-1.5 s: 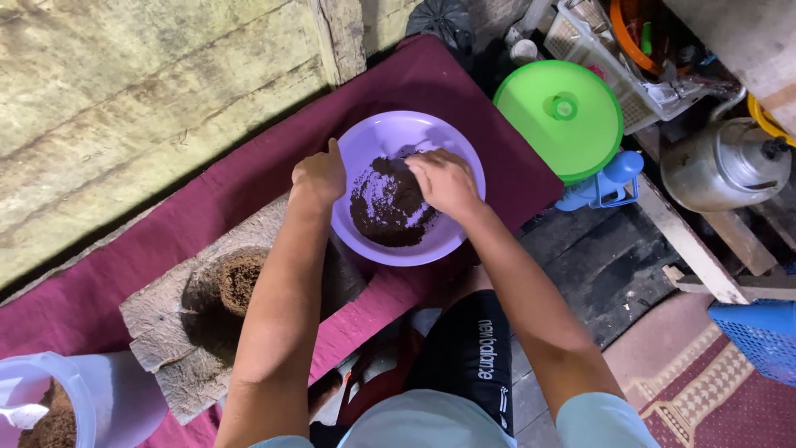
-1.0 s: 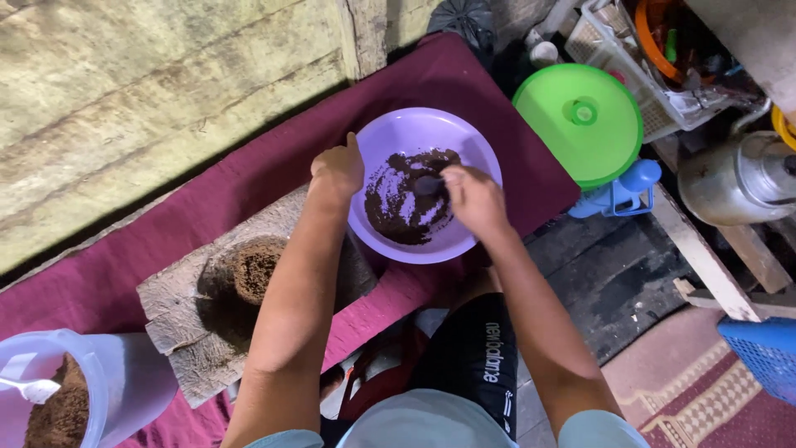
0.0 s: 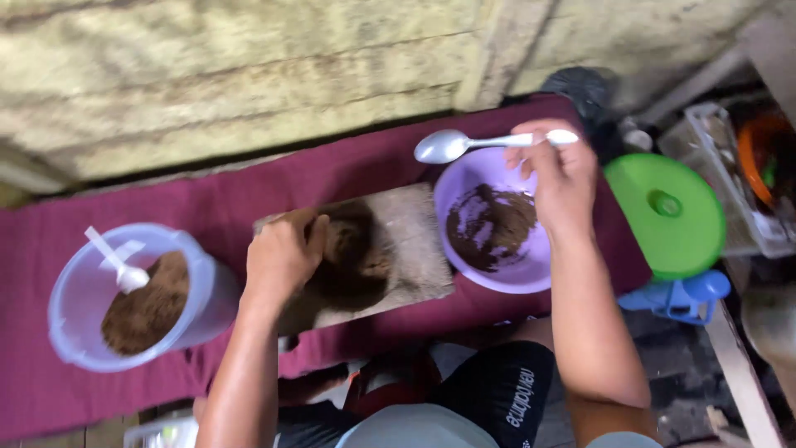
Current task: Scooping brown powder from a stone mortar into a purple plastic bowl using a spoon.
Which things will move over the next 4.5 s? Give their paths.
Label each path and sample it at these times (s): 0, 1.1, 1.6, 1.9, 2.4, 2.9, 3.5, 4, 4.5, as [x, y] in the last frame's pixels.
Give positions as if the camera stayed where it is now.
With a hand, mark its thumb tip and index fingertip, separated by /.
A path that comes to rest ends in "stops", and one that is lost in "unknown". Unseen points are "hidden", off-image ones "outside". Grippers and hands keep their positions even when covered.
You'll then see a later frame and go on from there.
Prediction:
metal spoon: [491, 142] [368, 236] [378, 230] [362, 218] [377, 222] [584, 184] [523, 240] [509, 244] [534, 226]
left hand: [324, 219]/[314, 240] [271, 262]/[286, 251] [271, 264]/[284, 251] [248, 250]/[273, 219] [298, 240]/[343, 207] [496, 129]/[522, 129] [449, 187]/[444, 164] [453, 189]/[446, 167] [458, 192]/[449, 187]
right hand: [533, 132]/[516, 130] [371, 238]/[368, 243] [394, 212]/[386, 217] [380, 188]/[370, 203] [399, 192]/[387, 202] [630, 173]/[614, 168] [526, 246]/[520, 241] [528, 239]/[518, 236] [554, 220]/[547, 221]

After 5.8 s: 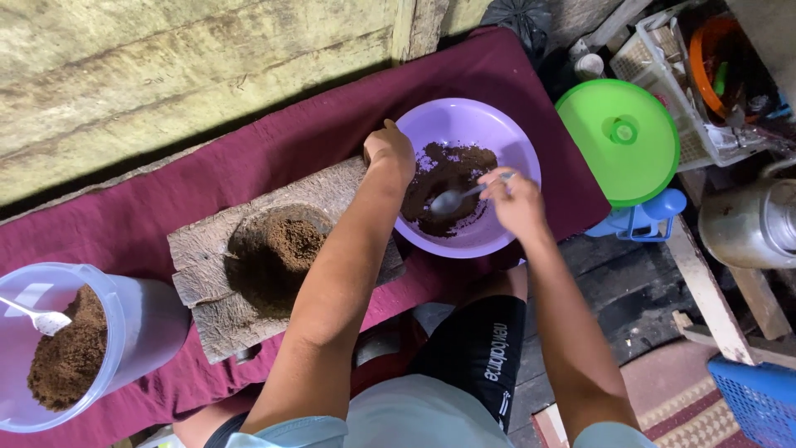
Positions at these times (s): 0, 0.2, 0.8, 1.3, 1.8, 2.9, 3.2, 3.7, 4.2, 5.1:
metal spoon: [470, 192] [454, 197] [451, 161] [474, 186] [459, 194] [507, 155] [475, 123] [269, 288] [255, 264] [245, 265]
left hand: [396, 153]/[386, 127] [398, 154]/[387, 128] [396, 154]/[387, 127] [395, 154]/[386, 128] [394, 156]/[387, 127] [399, 152]/[403, 150] [333, 221]/[339, 193] [205, 295]/[207, 274] [168, 311]/[186, 276] [186, 315]/[191, 264]
right hand: [494, 180]/[482, 181] [467, 186]/[462, 190] [459, 162]/[449, 159] [485, 191]/[481, 189] [466, 184]/[453, 191] [531, 156]/[523, 157] [516, 120]/[500, 114] [265, 291]/[262, 295] [266, 267]/[257, 269] [247, 266]/[238, 275]

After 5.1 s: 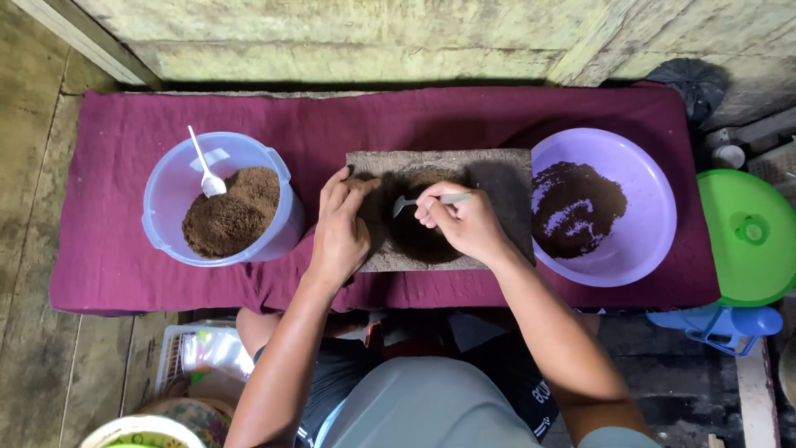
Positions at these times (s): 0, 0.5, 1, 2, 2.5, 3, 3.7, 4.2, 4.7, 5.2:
metal spoon: [425, 200] [431, 212] [469, 218] [472, 190] [479, 194] [487, 182] [532, 181] [674, 187] [593, 187] [651, 199]
left hand: [351, 223]/[378, 182] [351, 223]/[380, 190] [352, 221]/[382, 197] [354, 221]/[382, 198] [358, 220]/[381, 197] [375, 221]/[382, 186] [442, 176]/[489, 160] [600, 138]/[607, 121] [533, 162]/[535, 132] [540, 162]/[540, 134]
right hand: [427, 202]/[416, 207] [433, 215]/[421, 219] [475, 216]/[462, 231] [480, 184]/[473, 187] [495, 189]/[481, 192] [521, 170]/[501, 169] [576, 161]/[555, 160] [704, 194]/[689, 191] [613, 187]/[600, 179] [662, 208]/[656, 197]

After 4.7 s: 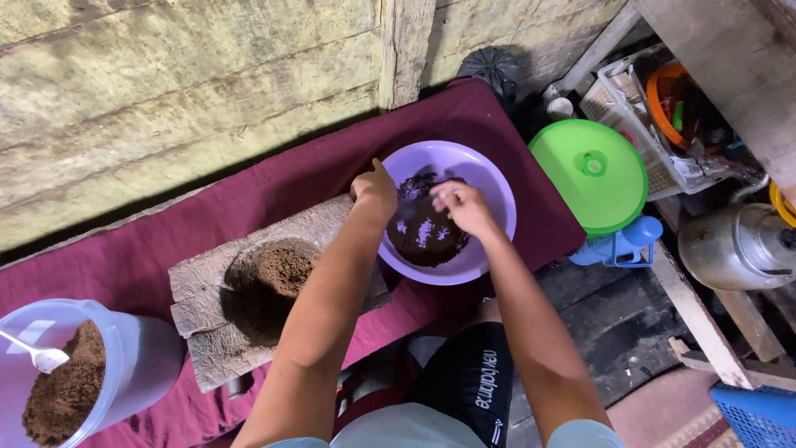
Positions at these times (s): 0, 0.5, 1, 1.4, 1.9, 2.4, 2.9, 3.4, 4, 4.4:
metal spoon: [430, 202] [477, 194] [494, 211] [497, 214] [497, 213] [496, 203] [487, 217] [497, 213] [471, 211] [479, 212]
right hand: [446, 195]/[432, 193] [489, 198]/[479, 191] [507, 208]/[500, 208] [511, 206]/[505, 208] [510, 201]/[506, 207] [507, 195]/[504, 200] [499, 207]/[494, 211] [508, 205]/[503, 207] [481, 213]/[474, 210] [491, 210]/[487, 213]

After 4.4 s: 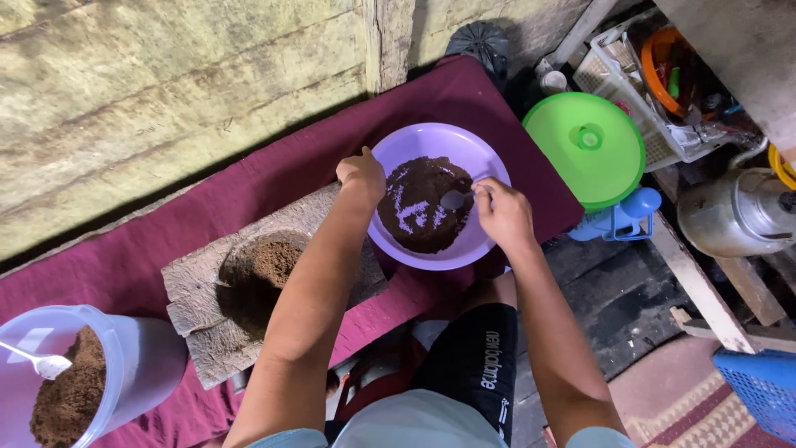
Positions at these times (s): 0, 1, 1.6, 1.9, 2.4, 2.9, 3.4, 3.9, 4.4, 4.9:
metal spoon: [469, 195] [240, 333] [240, 266] [286, 262] [288, 261] [242, 261] [338, 191] [448, 205] [466, 168] [462, 207]
left hand: [372, 183]/[364, 157] [175, 294]/[152, 260] [174, 296]/[158, 263] [175, 294]/[159, 262] [168, 302]/[153, 272] [152, 326]/[190, 275] [228, 227]/[276, 183] [369, 179]/[369, 174] [375, 178]/[363, 157] [374, 179]/[365, 159]
right hand: [481, 193]/[476, 196] [240, 322]/[244, 339] [241, 262]/[238, 262] [294, 259]/[289, 262] [297, 236]/[292, 247] [246, 219]/[241, 237] [353, 153]/[345, 168] [460, 214]/[451, 209] [474, 176]/[467, 167] [477, 208]/[467, 205]

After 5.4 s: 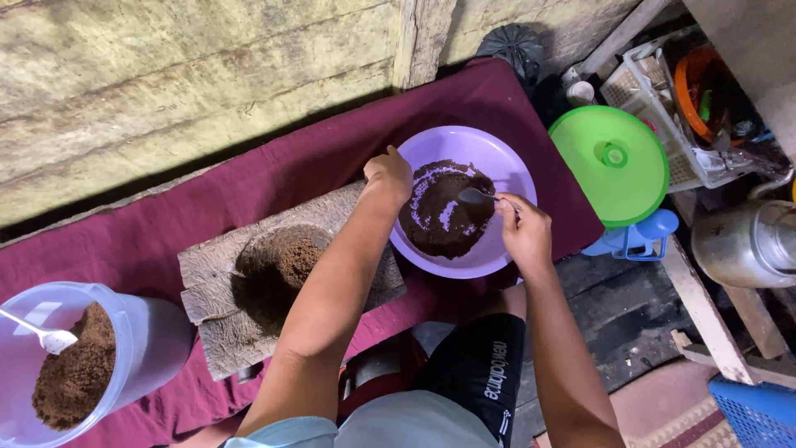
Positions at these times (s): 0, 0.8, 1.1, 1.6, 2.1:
metal spoon: [490, 198] [459, 216] [455, 219] [468, 209] [517, 142]
left hand: [396, 176]/[389, 154] [397, 177]/[390, 155] [397, 177]/[390, 155] [395, 176]/[390, 153] [384, 181]/[389, 178]
right hand: [507, 202]/[497, 197] [477, 209]/[465, 210] [471, 211]/[461, 214] [487, 201]/[477, 202] [549, 143]/[532, 135]

